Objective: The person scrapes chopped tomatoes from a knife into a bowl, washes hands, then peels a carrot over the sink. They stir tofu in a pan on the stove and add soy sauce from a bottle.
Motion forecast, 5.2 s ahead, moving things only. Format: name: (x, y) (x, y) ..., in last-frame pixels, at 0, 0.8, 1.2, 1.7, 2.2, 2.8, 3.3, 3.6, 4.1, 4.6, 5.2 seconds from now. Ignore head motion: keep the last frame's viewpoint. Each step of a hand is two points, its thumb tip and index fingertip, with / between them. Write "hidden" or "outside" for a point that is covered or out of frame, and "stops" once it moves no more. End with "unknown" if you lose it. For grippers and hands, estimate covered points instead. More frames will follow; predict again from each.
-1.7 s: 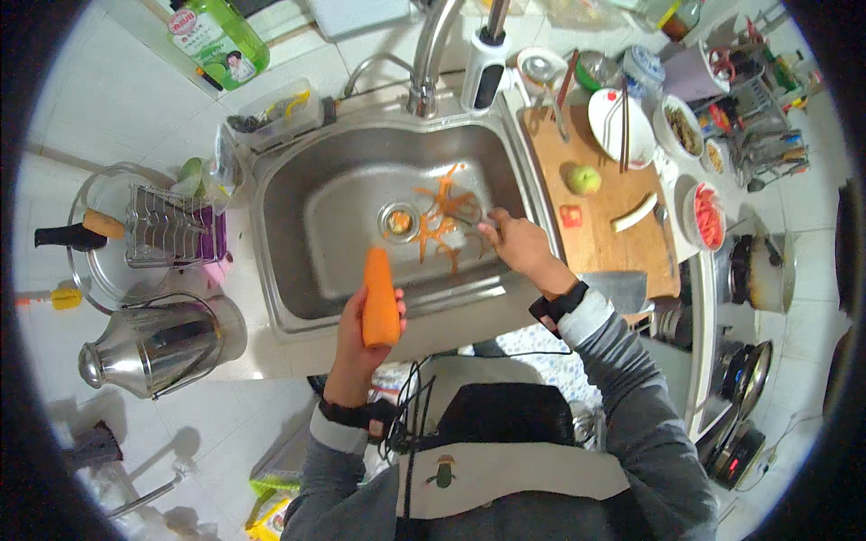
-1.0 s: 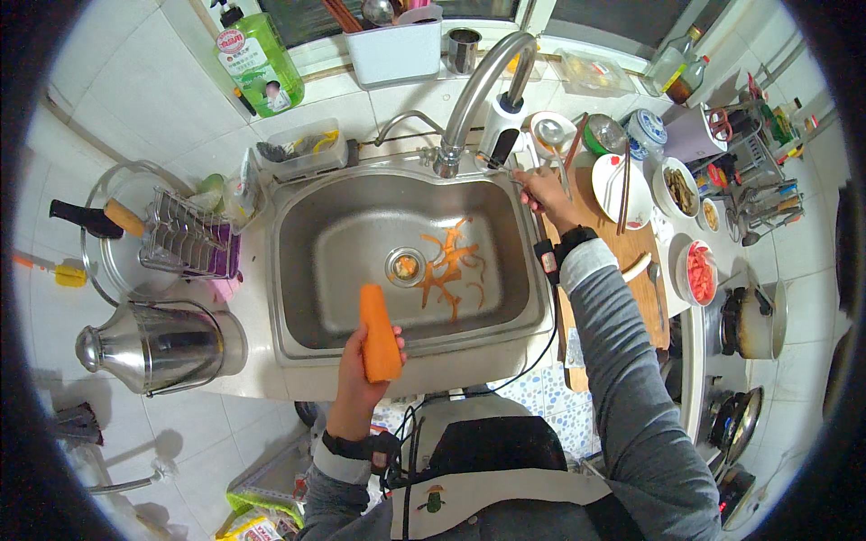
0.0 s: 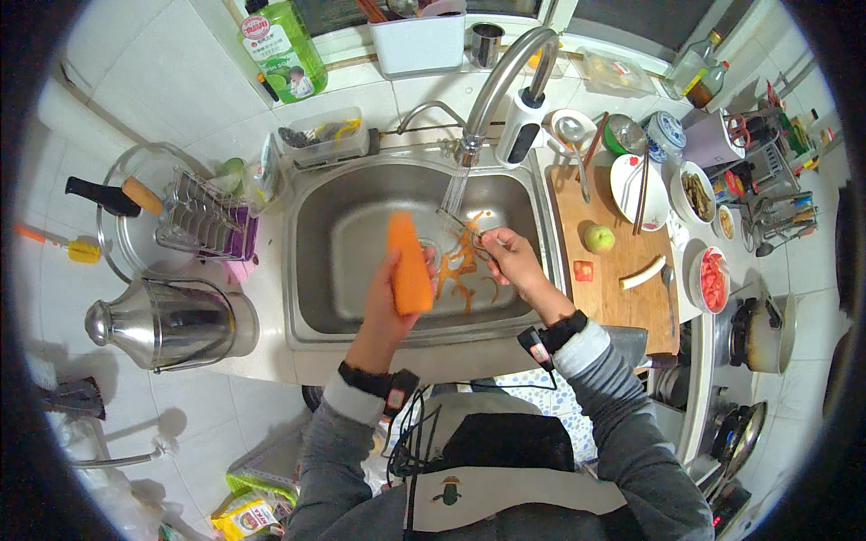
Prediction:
peeled carrot: (410, 264) (450, 223) (407, 245) (356, 255) (369, 264) (451, 288) (550, 289) (586, 297) (580, 302) (579, 308) (575, 303)
metal peeler: (464, 229) (502, 254) (535, 191) (608, 229) (671, 268) (662, 221) stops
cleaver: (625, 344) (625, 344) (625, 344) (625, 344) (625, 344) (625, 344) (622, 351) (663, 360) (657, 360) (644, 313) (659, 308)
white scallion piece: (644, 275) (644, 275) (644, 275) (644, 275) (644, 275) (644, 275) (644, 275) (644, 275) (644, 275) (645, 271) (666, 267)
left hand: (393, 252)/(419, 246) (449, 207)/(452, 201) (412, 239)/(405, 228) (369, 256)/(360, 234) (383, 269)/(374, 241) (479, 314)/(469, 277) (560, 316)/(565, 281) (592, 322)/(601, 294) (587, 311)/(597, 299) (579, 317)/(601, 300) (573, 321)/(596, 293)
right hand: (482, 237)/(477, 242) (518, 252)/(523, 245) (554, 170)/(564, 144) (481, 261)/(490, 250) (665, 286)/(673, 289) (658, 287)/(661, 281) (636, 386)/(644, 368) (647, 406)/(661, 399) (637, 409)/(648, 404) (627, 361)/(647, 351) (644, 375)/(650, 380)

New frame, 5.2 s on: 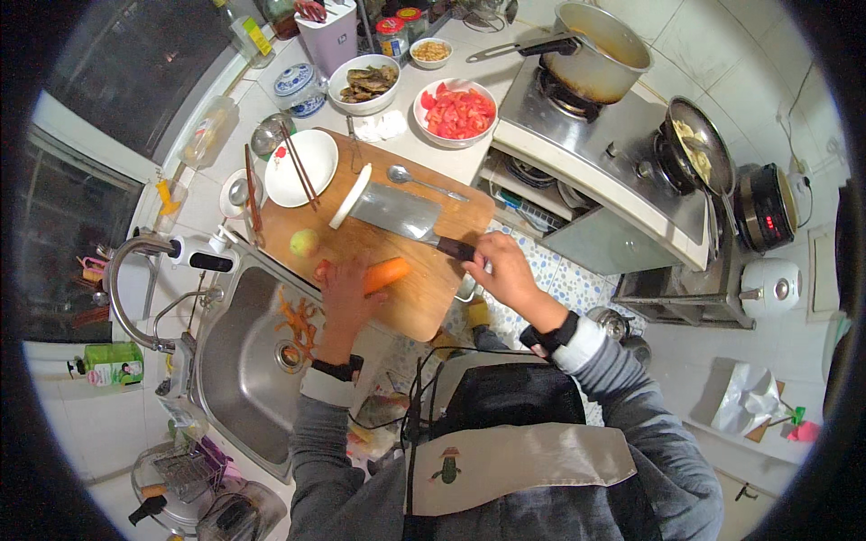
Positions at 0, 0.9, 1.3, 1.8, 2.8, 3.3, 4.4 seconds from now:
white scallion piece: (352, 197) (381, 185) stops
metal spatula: (698, 156) (711, 169) (745, 159) (734, 177) (724, 172) (743, 163) (719, 154)
left hand: (376, 297)/(363, 262) (641, 224)/(637, 205) (705, 232)/(694, 237) (701, 241)/(689, 240) stops
right hand: (471, 267)/(481, 264) (720, 215)/(727, 205) (761, 187)/(763, 187) (755, 189)/(752, 193) (740, 219)/(736, 197) (762, 180)/(760, 180) (738, 199)/(736, 182)

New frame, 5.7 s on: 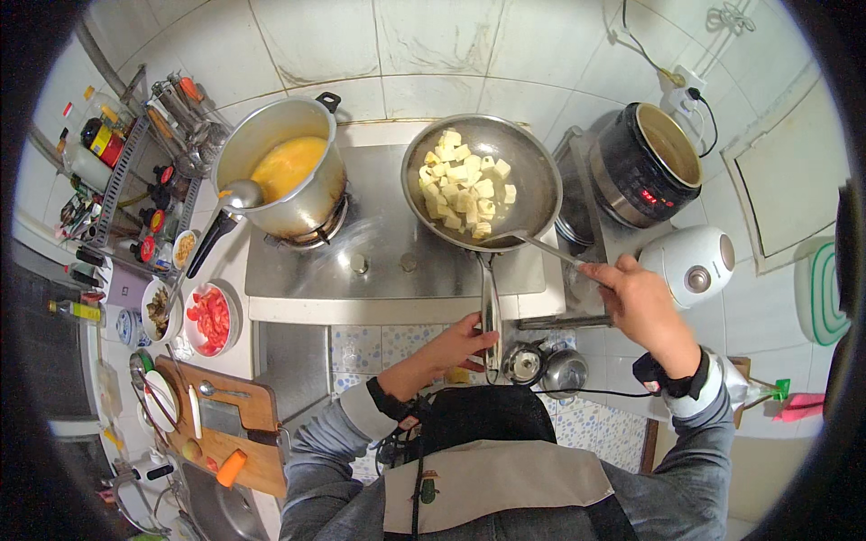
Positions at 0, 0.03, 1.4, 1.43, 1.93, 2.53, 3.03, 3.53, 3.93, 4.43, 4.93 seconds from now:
metal spatula: (533, 243) (532, 243) (503, 171) (501, 175) (528, 159) (514, 214) (532, 194) (500, 197) hidden hidden hidden
soy sauce bottle with yellow and red label: (100, 139) (100, 139) (100, 139) (100, 139) (100, 139) (100, 139) (100, 139) (100, 139) (100, 139) (100, 139) (120, 124)
red bottle cap: (68, 108) (68, 108) (68, 108) (68, 108) (68, 108) (68, 108) (68, 108) (68, 108) (68, 108) (68, 108) (86, 93)
left hand: (498, 332)/(495, 324) (498, 332)/(496, 325) (496, 332)/(496, 324) (496, 332)/(496, 324) (495, 333)/(495, 326) (490, 330)/(490, 328) (417, 357)/(414, 334) (261, 496)/(245, 487) (223, 521)/(216, 523) (260, 531)/(248, 537) outside
right hand: (607, 289)/(587, 268) (602, 292)/(581, 270) (548, 203)/(524, 179) (545, 204)/(521, 181) (568, 198)/(548, 176) (583, 278)/(562, 249) (570, 254)/(562, 223) (504, 287)/(508, 268) (161, 382)/(154, 361) (82, 126)/(92, 97) (93, 118)/(100, 92)

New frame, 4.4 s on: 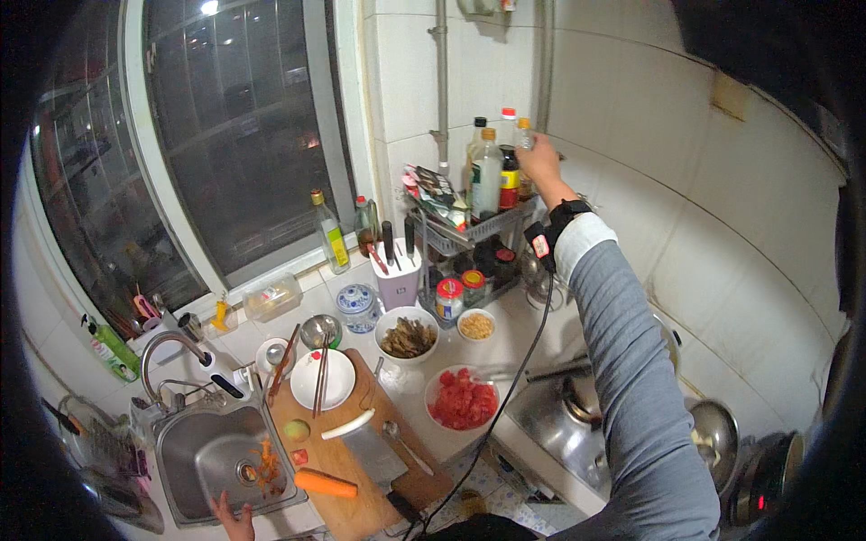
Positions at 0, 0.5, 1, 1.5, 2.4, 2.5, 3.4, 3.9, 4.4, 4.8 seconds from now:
soy sauce bottle with yellow and red label: (507, 169) (509, 174) (515, 162) (560, 236) outside outside outside outside outside hidden
red bottle cap: (509, 112) (510, 114) (532, 103) hidden hidden hidden hidden outside stops
left hand: (247, 507)/(225, 493) outside (250, 521)/(230, 512) (324, 482)/(302, 443) outside outside outside outside unknown
right hand: (516, 148)/(535, 135) (501, 141)/(518, 129) (514, 128)/(531, 116) (579, 136)/(586, 101) outside outside unknown

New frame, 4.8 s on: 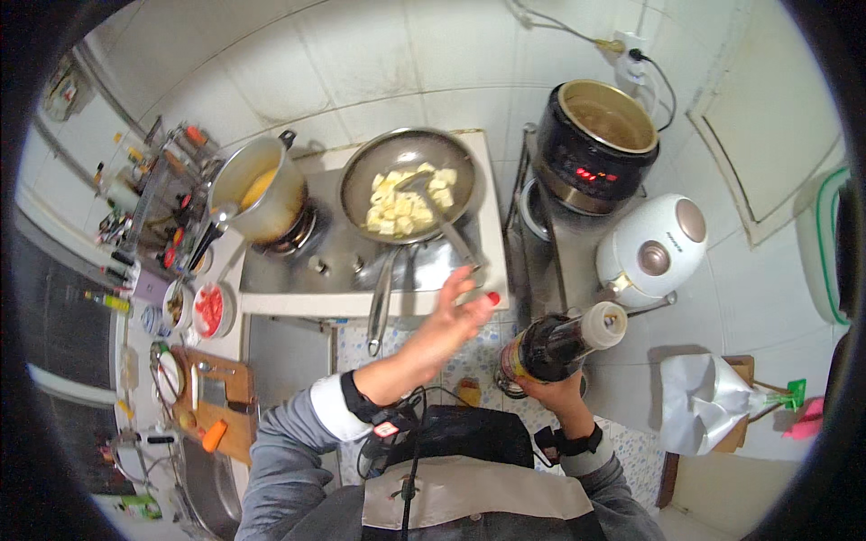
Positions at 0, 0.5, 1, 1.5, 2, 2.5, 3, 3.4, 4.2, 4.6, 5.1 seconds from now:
metal spatula: (438, 214) (418, 206) (361, 206) (374, 216) (375, 221) (372, 221) (371, 223) (370, 222) (364, 221) (361, 208) (329, 223)
soy sauce bottle with yellow and red label: (552, 348) (553, 338) (500, 266) (499, 252) (501, 251) (499, 251) (499, 251) (499, 252) (487, 257) (496, 267) (501, 273)
left hand: (486, 313)/(469, 275) (440, 226)/(441, 241) (337, 260)/(361, 264) (348, 282)/(372, 290) (355, 285)/(378, 293) (355, 284)/(378, 294) (356, 285)/(380, 294) (357, 286)/(380, 294) (356, 274)/(376, 279) (357, 247)/(375, 251) (321, 272)/(343, 278)
right hand: (512, 386)/(546, 330) (517, 371)/(565, 318) (488, 308)/(517, 256) (498, 285)/(519, 237) (503, 283)/(524, 235) (502, 283)/(522, 234) (502, 285)/(524, 235) (501, 283)/(521, 236) (481, 289)/(505, 246) (485, 300)/(518, 257) (490, 306)/(520, 264)

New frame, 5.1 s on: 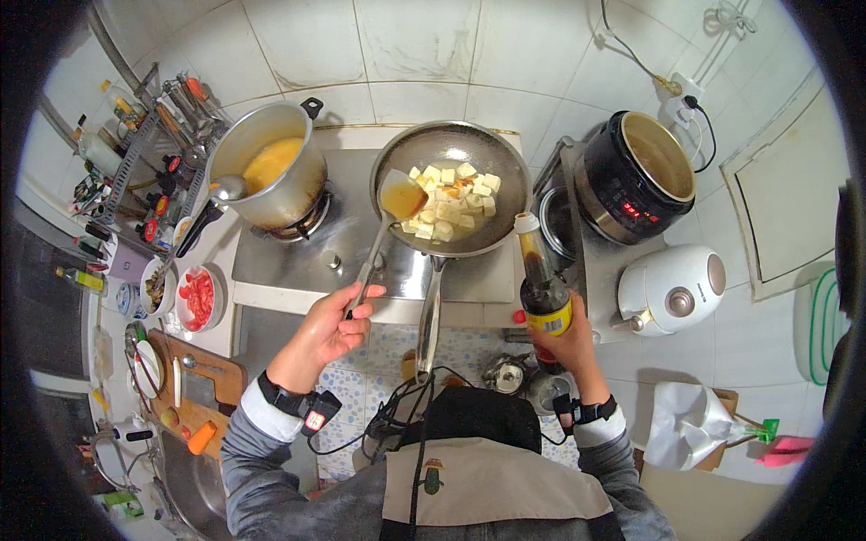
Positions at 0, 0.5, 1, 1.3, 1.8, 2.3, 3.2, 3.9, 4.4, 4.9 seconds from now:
metal spatula: (383, 233) (401, 221) (417, 216) (409, 233) (409, 233) (409, 233) (409, 233) (409, 233) hidden hidden
soy sauce bottle with yellow and red label: (544, 298) (549, 310) (568, 335) (587, 352) (606, 385) (565, 393) (321, 466) (237, 522) (56, 303) (110, 99)
red bottle cap: (518, 316) (518, 316) (518, 316) (518, 316) (521, 313) (537, 368) (201, 530) hidden hidden (95, 40)
left hand: (357, 283)/(380, 290) (373, 270)/(369, 261) (390, 256)/(383, 248) (393, 339)/(392, 332) (515, 324)/(518, 303) (524, 377)/(539, 337) (218, 526)/(214, 503) unknown
right hand: (531, 331)/(562, 290) (535, 344)/(570, 301) (547, 367)/(584, 329) (561, 384)/(600, 345) (578, 416)/(613, 380) (549, 431)/(586, 377) (349, 503)/(321, 440) outside/(228, 510) (54, 327)/(53, 279) (98, 119)/(117, 86)

